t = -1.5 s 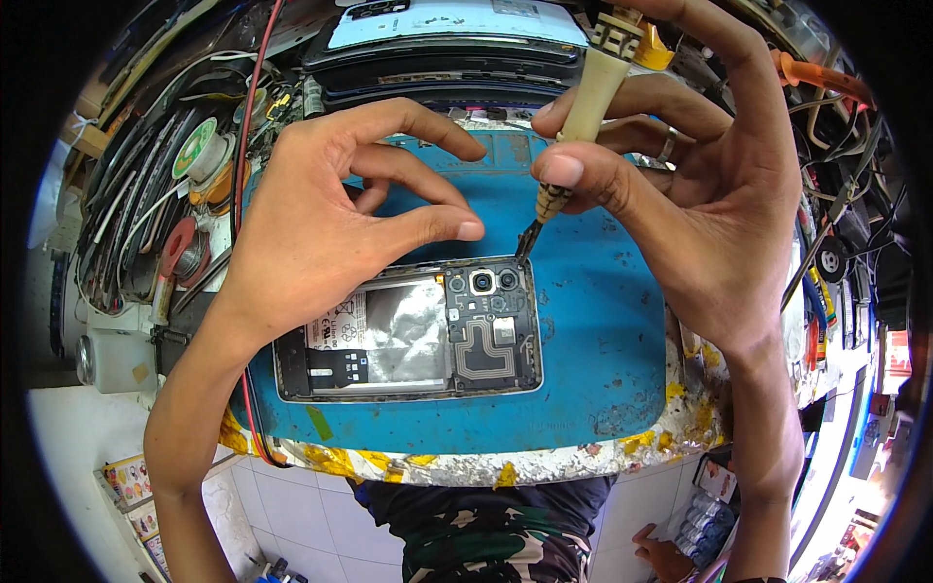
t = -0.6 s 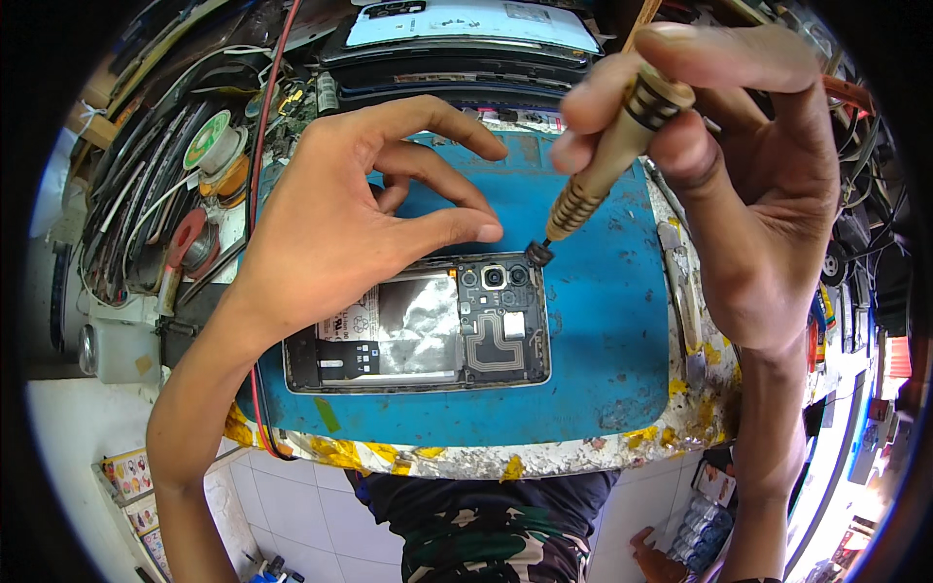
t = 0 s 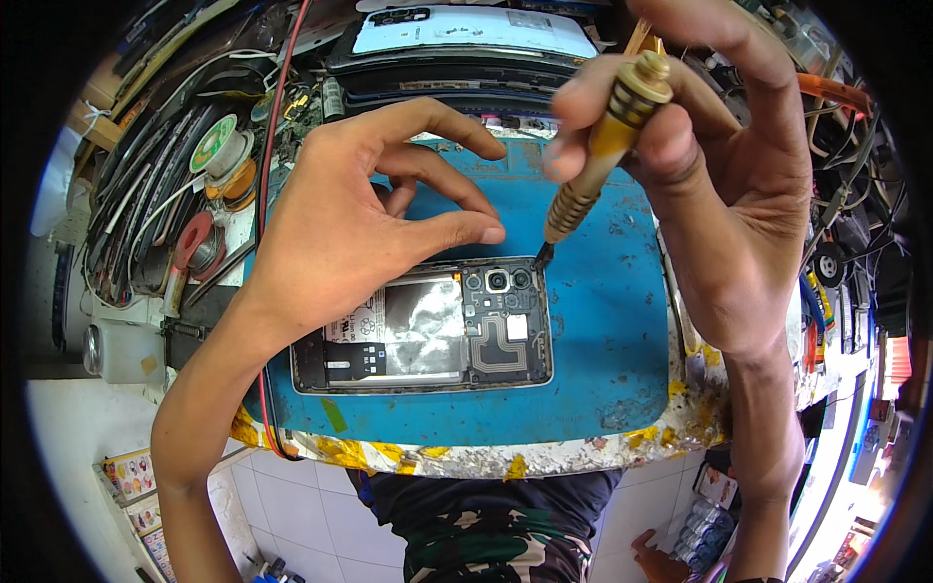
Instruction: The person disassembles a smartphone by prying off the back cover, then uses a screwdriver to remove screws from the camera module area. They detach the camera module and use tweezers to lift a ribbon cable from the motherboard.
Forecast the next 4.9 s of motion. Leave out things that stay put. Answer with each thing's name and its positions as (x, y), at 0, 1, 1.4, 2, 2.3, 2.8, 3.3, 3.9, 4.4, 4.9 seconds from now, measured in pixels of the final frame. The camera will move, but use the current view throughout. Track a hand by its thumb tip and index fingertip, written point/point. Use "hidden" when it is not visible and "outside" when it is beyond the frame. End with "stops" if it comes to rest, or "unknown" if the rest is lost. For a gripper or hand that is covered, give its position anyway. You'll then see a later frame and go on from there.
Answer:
cream and yellow screwdriver: (601, 157) hidden hidden hidden hidden hidden hidden hidden hidden (485, 204)
left hand: (480, 230)/(481, 149) (476, 235)/(481, 164) (472, 232)/(478, 165) (474, 240)/(487, 165) (480, 233)/(491, 173) (494, 247)/(505, 175) (495, 255)/(507, 185) (461, 201)/(481, 129) (461, 201)/(481, 146) (469, 181)/(476, 142)

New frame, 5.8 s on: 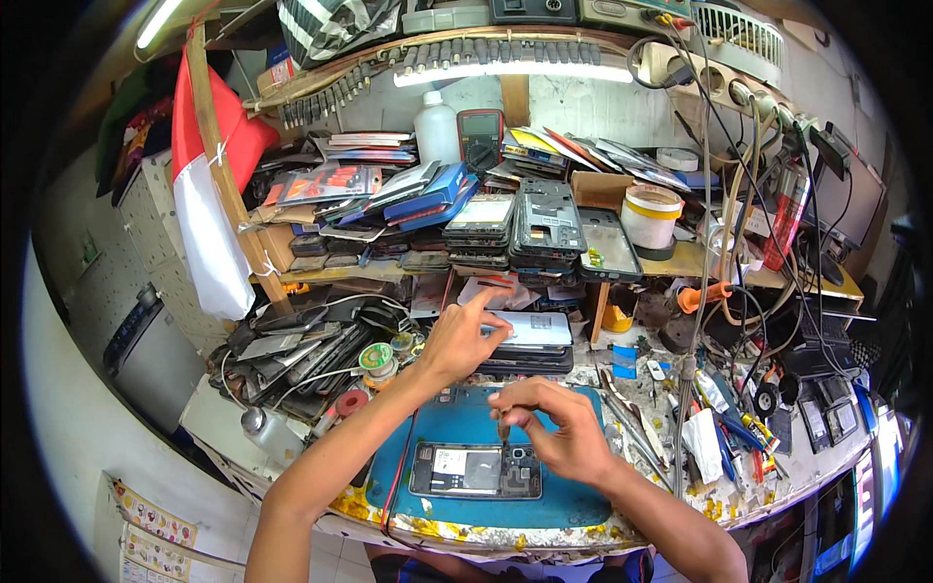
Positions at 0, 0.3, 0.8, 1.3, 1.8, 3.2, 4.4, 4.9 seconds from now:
cream and yellow screwdriver: (504, 423) (505, 410) (502, 399) (494, 395) (498, 400) (578, 427) (573, 434) (569, 431)
left hand: (505, 331)/(505, 296) (500, 328)/(500, 304) (495, 442)/(512, 390) (509, 444)/(516, 379) (505, 447)/(509, 387) (506, 318)/(506, 296) (476, 494)/(491, 449) (474, 476)/(489, 439)
right hand: (498, 428)/(489, 401) (511, 400)/(494, 377) (494, 414)/(490, 378) (512, 387)/(517, 336) (503, 404)/(511, 349) (565, 434)/(564, 395) (565, 450)/(558, 405) (550, 434)/(533, 418)

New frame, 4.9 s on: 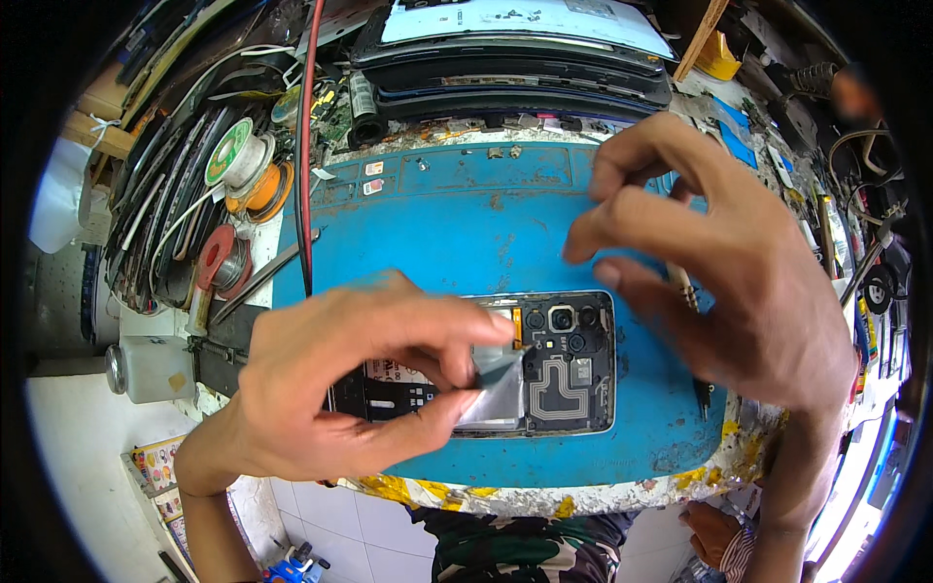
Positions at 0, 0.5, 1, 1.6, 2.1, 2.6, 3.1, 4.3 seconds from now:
opened smartphone: (478, 364) (469, 368) (448, 367) (459, 364) (458, 365) (451, 366) (488, 359) (505, 356)
black motherboard cover with foil sheet: (542, 370) (534, 375) (523, 362) (510, 352) (499, 358) (508, 355) (560, 318) (682, 327)
left hand: (460, 397)/(487, 324) (460, 395)/(470, 250) (464, 379)/(473, 239) (467, 424)/(506, 262) (460, 431)/(495, 252) (470, 428)/(485, 262) (475, 418)/(488, 228) (462, 431)/(484, 233)
right hand: (629, 280)/(596, 243) (619, 374)/(568, 357) (589, 413)/(544, 407) (559, 407)/(539, 407) (531, 418)/(524, 408) (554, 414)/(539, 406) (596, 413)/(591, 402) (702, 377)/(657, 221)

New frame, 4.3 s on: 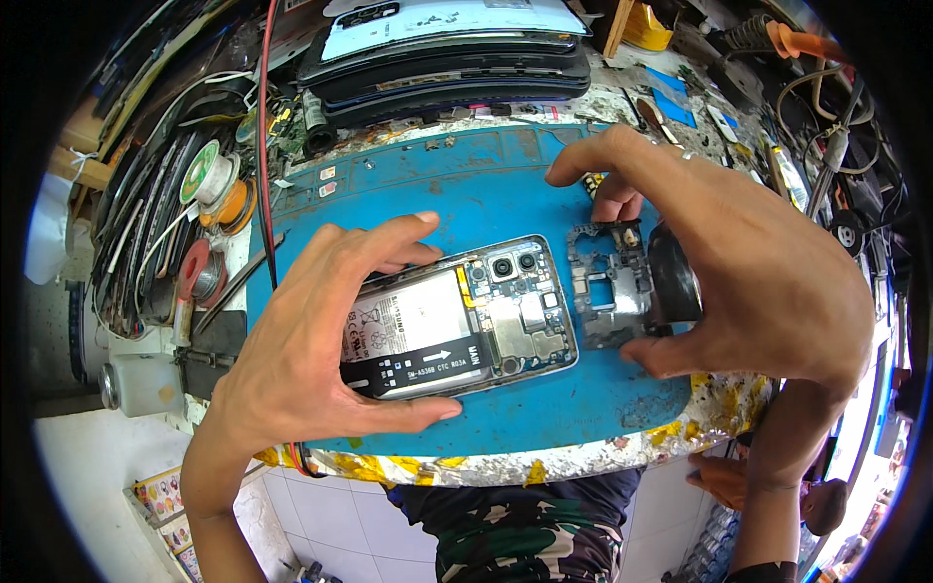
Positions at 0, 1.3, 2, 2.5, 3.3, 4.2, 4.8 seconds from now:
opened smartphone: (452, 324) (443, 321) (442, 321) (443, 318) (508, 509) (542, 524) (539, 522)
black motherboard cover with foil sheet: (630, 283) (554, 13) (533, 10) (540, 13) (540, 13) hidden hidden
left hand: (431, 410)/(423, 215) (438, 398)/(435, 218) (441, 390)/(441, 221) (440, 395)/(404, 205) outside/(509, 475) (522, 570)/(533, 543) (538, 560)/(544, 527)
right hand: (661, 331)/(583, 182) (537, 27)/outside (527, 27)/outside (630, 101)/(645, 40) outside/(481, 524) (542, 561)/(545, 559) (543, 554)/(531, 556)

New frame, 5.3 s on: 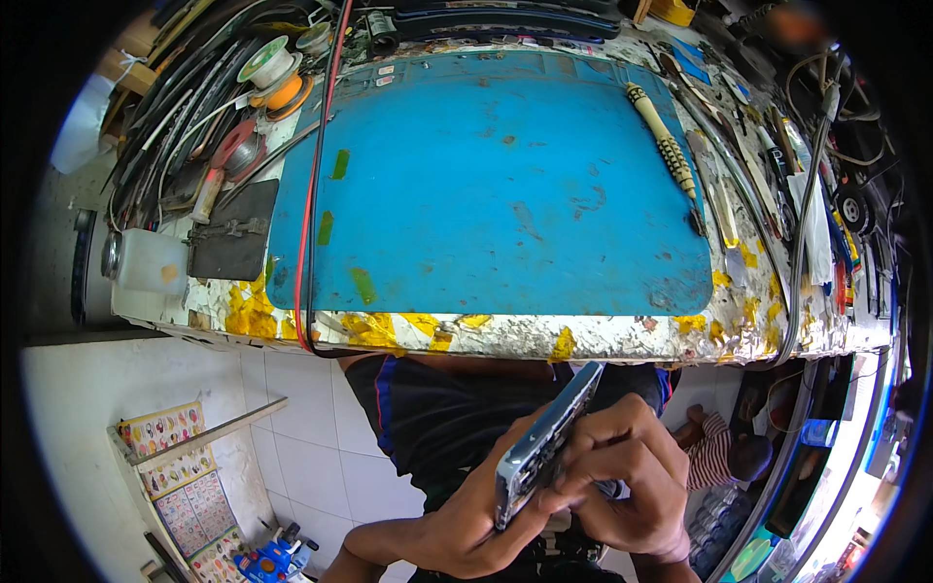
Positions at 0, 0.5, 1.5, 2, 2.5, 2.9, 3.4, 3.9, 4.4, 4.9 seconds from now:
opened smartphone: (547, 445) (519, 448) (528, 460) (527, 455) (538, 457) (513, 455) (498, 451) (525, 478) (541, 491) (569, 487)
left hand: (526, 503)/(528, 464) (524, 489)/(564, 404) (523, 509)/(538, 412) (523, 504)/(531, 410) (510, 525)/(519, 443) (521, 478)/(540, 408) (557, 528)/(564, 404) (565, 538)/(566, 444) (557, 543)/(577, 463) (550, 540)/(573, 456)
right hand: (540, 496)/(554, 473) (533, 531)/(549, 514) (557, 457)/(571, 443) (558, 454)/(569, 432) (563, 465)/(583, 444) (600, 566)/(591, 528) outside (561, 495)/(582, 415) (553, 505)/(574, 440) (514, 530)/(574, 435)

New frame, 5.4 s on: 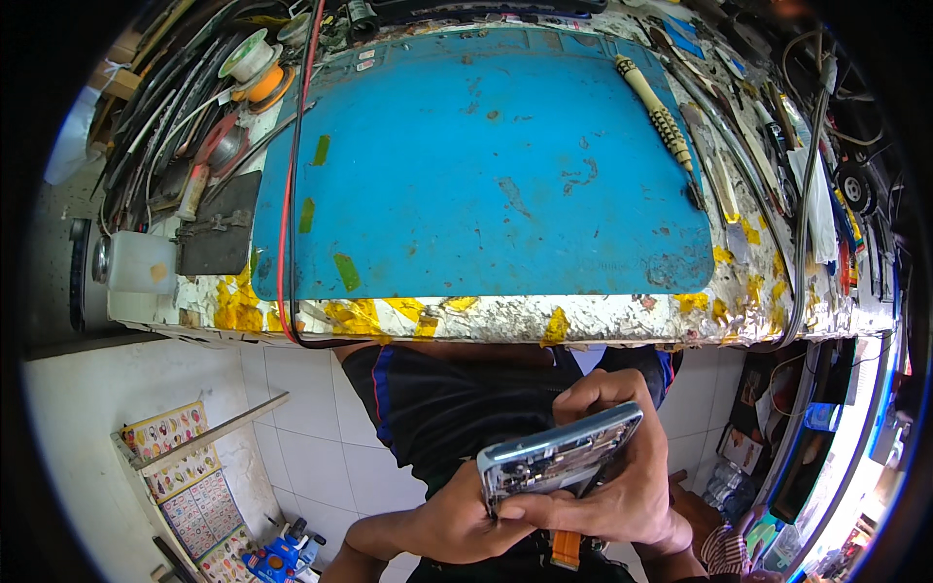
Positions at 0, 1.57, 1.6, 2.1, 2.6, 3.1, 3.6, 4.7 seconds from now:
opened smartphone: (558, 462) (491, 440) (489, 432) (435, 411) (535, 504) (560, 532) (454, 445) (414, 433)
metal tweezers: (736, 149) (736, 149) (736, 149) (736, 149) (736, 149) (736, 149) (750, 178) (830, 393)
left hand: (541, 523)/(557, 463) (387, 459)/(496, 372) (383, 456)/(498, 364) (328, 530)/(389, 313) (368, 451)/(496, 388) (502, 512)/(586, 478) (293, 407)/(421, 352) (272, 403)/(381, 335)
right hand: (505, 513)/(565, 396) (536, 538)/(587, 354) (536, 537)/(586, 353) (545, 515)/(581, 343) (644, 489)/(564, 343) (540, 497)/(431, 389) (773, 231)/(782, 196) (832, 454)/(839, 404)

